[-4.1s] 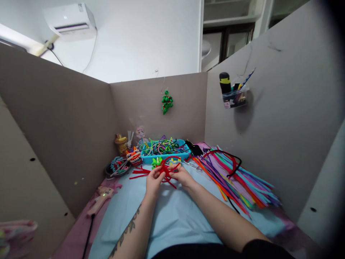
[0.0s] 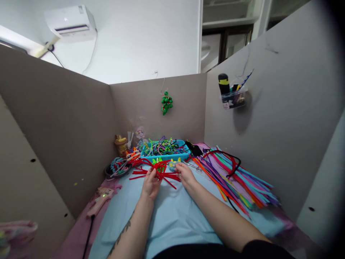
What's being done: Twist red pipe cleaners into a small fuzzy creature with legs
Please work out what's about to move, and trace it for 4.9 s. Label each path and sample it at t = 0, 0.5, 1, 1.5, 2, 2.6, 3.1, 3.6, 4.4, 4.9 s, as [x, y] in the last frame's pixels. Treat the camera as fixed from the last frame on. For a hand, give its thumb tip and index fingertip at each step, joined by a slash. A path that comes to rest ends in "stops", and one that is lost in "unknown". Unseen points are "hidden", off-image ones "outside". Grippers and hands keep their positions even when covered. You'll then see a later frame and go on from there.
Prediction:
red pipe cleaner creature: [157, 168] [145, 170] [159, 169] [162, 171] [166, 172] [165, 171] [163, 170] [161, 168] [164, 170] [165, 172]
left hand: [157, 169]/[154, 168] [140, 176]/[146, 171] [162, 172]/[156, 169] [165, 174]/[159, 172] [167, 176]/[162, 174] [166, 175]/[160, 173] [165, 174]/[160, 172] [163, 172]/[157, 171] [167, 175]/[161, 173] [168, 177]/[163, 174]
right hand: [175, 164]/[176, 165] [172, 168]/[169, 165] [176, 164]/[173, 163] [173, 169]/[170, 171] [170, 171]/[169, 173] [167, 178]/[167, 170] [165, 179]/[167, 169] [165, 178]/[165, 181] [168, 171]/[169, 173] unknown

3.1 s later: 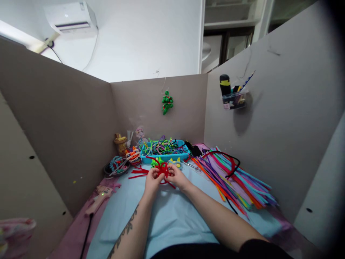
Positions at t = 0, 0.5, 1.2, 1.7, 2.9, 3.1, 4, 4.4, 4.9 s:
right hand: [164, 178]/[166, 169] [165, 178]/[164, 181] [167, 171]/[168, 173] unknown

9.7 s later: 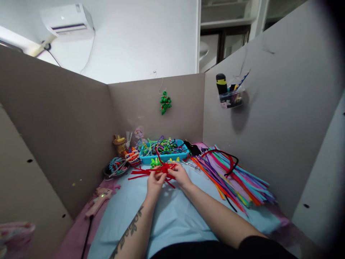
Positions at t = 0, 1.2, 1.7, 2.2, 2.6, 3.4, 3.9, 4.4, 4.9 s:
right hand: [167, 169]/[170, 172] [166, 172]/[166, 175] [167, 176]/[166, 175] [169, 175]/[169, 175] [165, 172]/[171, 175] [170, 166]/[171, 169] stops

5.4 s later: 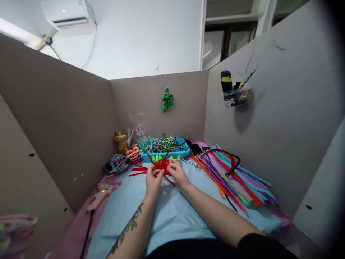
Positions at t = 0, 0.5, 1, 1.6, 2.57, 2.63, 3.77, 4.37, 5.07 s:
red pipe cleaner creature: [162, 165] [169, 162] [165, 168] [167, 172] [168, 163] [168, 163] [162, 168] [160, 168] [145, 158]
single red pipe cleaner: [170, 181] [170, 181] [170, 181] [170, 181] [170, 181] [170, 181] [170, 181] [170, 181] [172, 161]
left hand: [165, 170]/[158, 167] [156, 166]/[153, 165] [160, 168]/[161, 167] [161, 168]/[162, 167] [154, 166]/[154, 169] [157, 167]/[155, 169] [161, 169]/[156, 164] [163, 170]/[159, 167] [147, 161]/[142, 159]
right hand: [167, 166]/[168, 170] [173, 161]/[174, 167] [169, 166]/[171, 169] [172, 170]/[172, 171] [171, 164]/[173, 167] [172, 163]/[174, 166] [165, 169]/[167, 173] [168, 165]/[168, 168] [173, 166]/[173, 167]

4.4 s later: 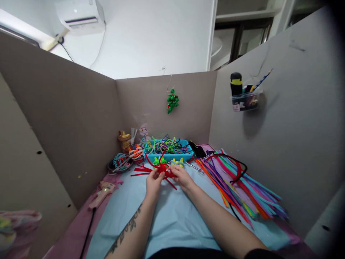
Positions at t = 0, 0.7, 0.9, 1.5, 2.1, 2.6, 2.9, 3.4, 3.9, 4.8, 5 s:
red pipe cleaner creature: [162, 170] [148, 159] [156, 162] [162, 167] [165, 168] [160, 165] [149, 161] [151, 165] [158, 165] [162, 166] [162, 166]
single red pipe cleaner: [171, 183] [174, 164] [178, 149] [183, 152] [180, 149] [182, 147] [166, 174] [195, 181] stops
left hand: [166, 173]/[161, 169] [150, 162]/[144, 160] [159, 166]/[154, 162] [166, 171]/[163, 167] [166, 172]/[162, 167] [161, 169]/[156, 165] [151, 165]/[146, 161] [150, 167]/[147, 164] [160, 168]/[155, 165] [164, 170]/[161, 167] [164, 170]/[161, 167]
right hand: [171, 168]/[171, 171] [175, 169]/[175, 169] [176, 165]/[178, 167] [168, 170]/[169, 171] [169, 171]/[170, 172] [174, 166]/[172, 171] [172, 176]/[171, 180] [160, 183]/[158, 175] [172, 168]/[168, 166] [167, 173]/[167, 169] [166, 173]/[166, 170]

